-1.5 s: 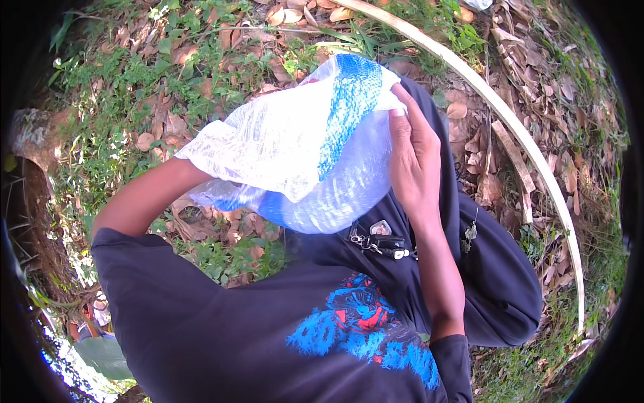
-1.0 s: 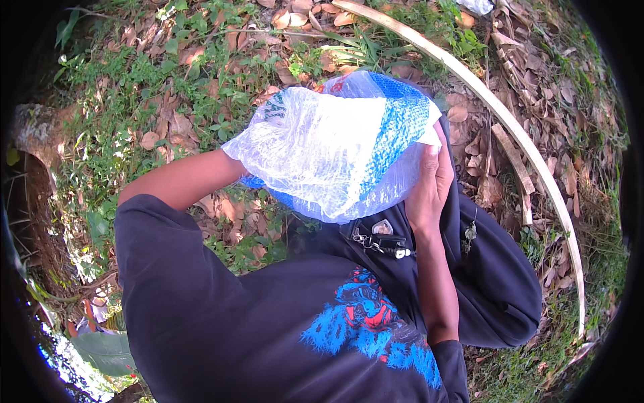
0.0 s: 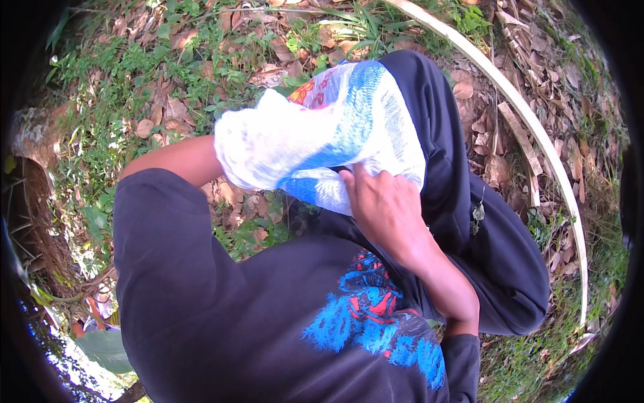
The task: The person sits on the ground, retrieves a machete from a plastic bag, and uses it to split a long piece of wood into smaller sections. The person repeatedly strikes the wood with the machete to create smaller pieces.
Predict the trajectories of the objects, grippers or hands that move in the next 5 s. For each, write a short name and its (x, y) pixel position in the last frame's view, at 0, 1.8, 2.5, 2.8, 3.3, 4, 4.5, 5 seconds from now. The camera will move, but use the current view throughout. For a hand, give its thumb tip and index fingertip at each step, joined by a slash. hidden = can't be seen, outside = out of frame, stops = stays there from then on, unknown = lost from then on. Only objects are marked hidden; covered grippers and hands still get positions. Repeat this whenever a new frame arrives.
white and blue woven sack: (327, 136) (286, 118) (275, 126) (293, 95) (313, 90) (311, 109) (301, 91) (308, 121)
black plastic bag with tools: hidden hidden (201, 100) (212, 81) (272, 59) (289, 74) (257, 57) (228, 147)
left hand: (319, 164)/(330, 140) (274, 145)/(298, 119) (159, 119)/(162, 98) (176, 83)/(177, 71) (261, 28)/(261, 20) (281, 7)/(283, 4) outside (177, 82)/(160, 56)
right hand: (354, 184)/(356, 167) (345, 107)/(345, 75) (341, 147)/(336, 98) (236, 210)/(217, 173) (293, 170)/(298, 128) (298, 191)/(293, 163) (310, 185)/(311, 155) (366, 181)/(361, 153)

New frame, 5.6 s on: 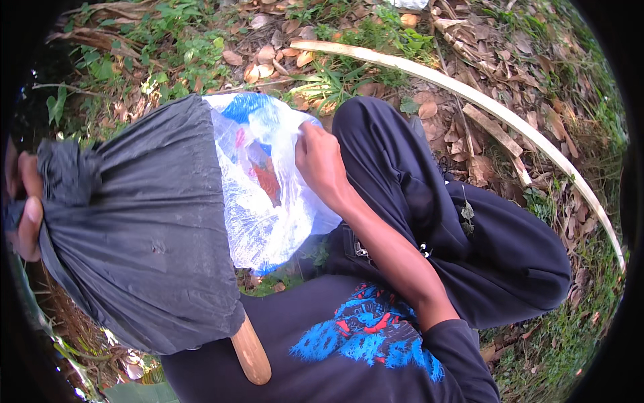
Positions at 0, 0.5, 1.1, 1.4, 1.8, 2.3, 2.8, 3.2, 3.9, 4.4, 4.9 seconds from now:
white and blue woven sack: (270, 181) (313, 194) stops
black plastic bag with tools: (146, 232) (260, 120) (357, 59) (364, 77) (378, 71) (387, 61) (371, 65) (361, 74) (364, 71) (366, 77) (373, 88)
right hand: (323, 124)/(327, 122) (315, 210)/(298, 191) (393, 83)/(397, 71) (386, 90)/(387, 87) (401, 87)/(402, 84) (397, 61)/(405, 59) (396, 87)/(403, 79) (382, 86)/(388, 78) (386, 68)/(410, 64) (405, 88)/(403, 65) (411, 110)/(417, 102)

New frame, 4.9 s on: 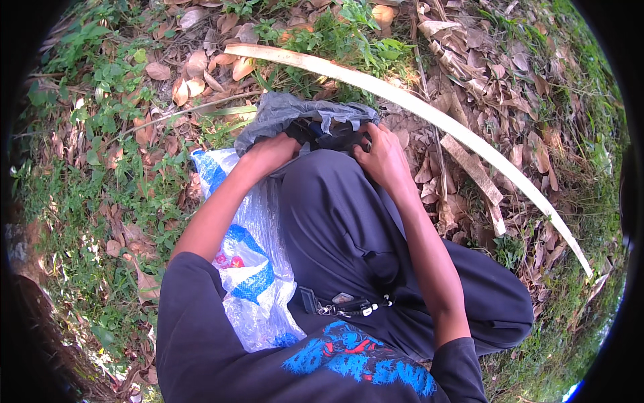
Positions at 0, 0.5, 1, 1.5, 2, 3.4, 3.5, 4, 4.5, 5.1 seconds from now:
white and blue woven sack: (252, 257) (252, 257) (252, 257) (252, 257) (252, 257) (252, 257) (252, 257) (252, 257) (246, 263) (232, 320)
black plastic bag with tools: (307, 123) (289, 127) (295, 121) (289, 120) (297, 123) (287, 118) stops
left hand: (287, 152)/(291, 148) (281, 128)/(279, 127) (285, 144)/(303, 134) (283, 139)/(282, 128) (287, 125)/(284, 117) (412, 241)/(404, 227) (400, 242)/(392, 229) (256, 363)/(265, 353) (225, 336)/(203, 318) (193, 373)/(191, 361)
right hand: (357, 149)/(364, 136) (344, 142)/(346, 107) (361, 157)/(365, 157) (321, 142)/(310, 115) (342, 144)/(333, 111) (424, 250)/(428, 231) (444, 248)/(445, 230) (320, 306)/(325, 275) (264, 312)/(253, 308) outside

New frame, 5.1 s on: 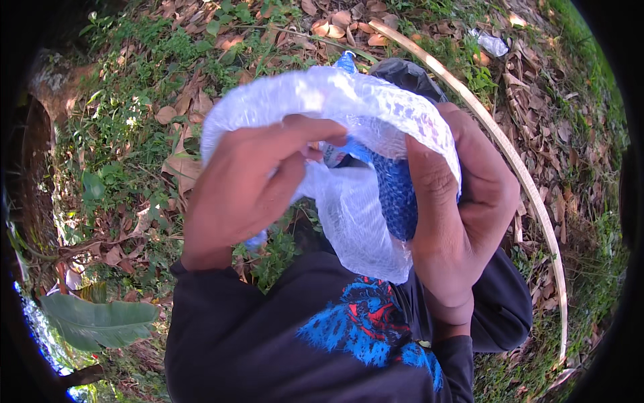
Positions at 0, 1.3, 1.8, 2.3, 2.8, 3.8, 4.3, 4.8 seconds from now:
white and blue woven sack: (337, 151) (343, 131) (245, 158) (267, 123) (406, 126) stops
claw hammer with wooden handle: hidden hidden hidden (161, 177) (178, 129) (456, 117) (542, 91) (502, 187)
long pale wooden strip: hidden hidden hidden hidden hidden (492, 179) (559, 170) (507, 228)
left hand: (297, 144)/(324, 119) (382, 139)/(387, 123) (262, 170)/(269, 149) (118, 221)/(142, 174) (98, 133)/outside (471, 103)/(465, 108) (557, 79)/(549, 80) (517, 184)/(515, 188)
right hand: (403, 156)/(402, 123) (369, 149)/(349, 122) (318, 185)/(290, 128) (381, 33)/(374, 41) (509, 136)/(487, 123) (536, 239)/(546, 229) (566, 291)/(579, 284) (508, 329)/(518, 325)

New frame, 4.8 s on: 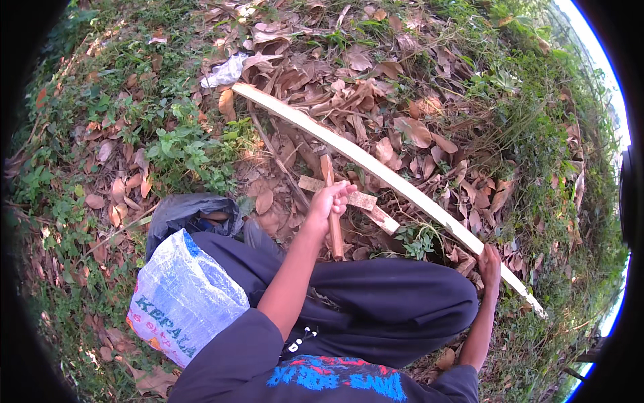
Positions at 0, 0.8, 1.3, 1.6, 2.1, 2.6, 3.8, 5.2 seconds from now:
claw hammer with wooden handle: (332, 201) (325, 191) (283, 185) (281, 180) (290, 198) (279, 206) (267, 216) (328, 194)
long pale wooden strip: (397, 183) (393, 184) (390, 171) (391, 186) (385, 185) (385, 185) (369, 189) (372, 186)
short wooden block: (340, 193) (339, 196) (293, 160) (293, 156) (296, 179) (278, 190) (268, 191) (330, 160)
short wooden block with pale tip: (379, 218) (379, 218) (379, 218) (379, 218) (356, 206) (334, 216) (310, 213) (310, 213)
left hand: (344, 180)/(347, 185) (327, 201)/(315, 182) (301, 178)/(285, 176) (300, 175)/(285, 172) (297, 175)/(294, 180) (285, 190)/(275, 193) (271, 194)/(273, 183) (339, 174)/(335, 176)
right hand: (479, 259)/(486, 245) (449, 216)/(453, 199) (427, 210)/(430, 196) (430, 227)/(434, 209) (374, 226)/(385, 217) (319, 218)/(325, 202) (328, 174)/(337, 158) (342, 175)/(347, 157)

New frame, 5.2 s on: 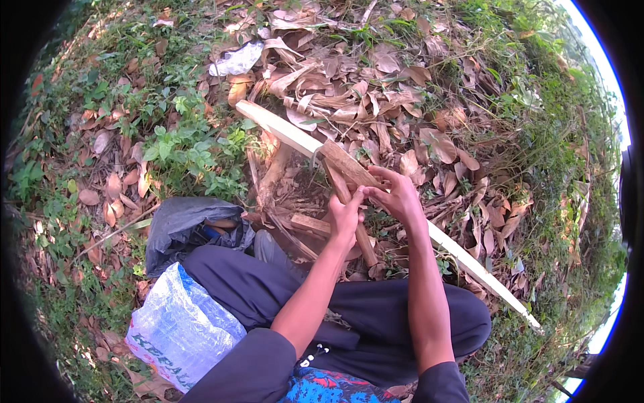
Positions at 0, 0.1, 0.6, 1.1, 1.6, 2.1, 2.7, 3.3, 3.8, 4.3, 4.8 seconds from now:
claw hammer with wooden handle: (347, 207) (342, 203) (305, 187) (317, 175) (320, 176) (319, 173) (333, 151) (283, 109) (259, 150) (253, 160) (286, 163)
left hand: (361, 186)/(356, 187) (356, 186)/(353, 189) (316, 165)/(313, 179) (337, 156)/(321, 162) (337, 158)/(325, 164) (336, 157)/(325, 164) (335, 144)/(340, 144) (300, 70)/(303, 77) (270, 139)/(281, 132) (268, 149)/(270, 152) (299, 166)/(288, 157)
right hand: (365, 188)/(371, 168) (371, 186)/(376, 168) (365, 189)/(370, 175) (368, 187)/(376, 172) (364, 157)/(359, 146) (340, 149)/(342, 146) (361, 149)/(344, 147) (342, 151)/(345, 146) (337, 149)/(337, 146) (334, 155)/(334, 149) (333, 154)/(334, 151)

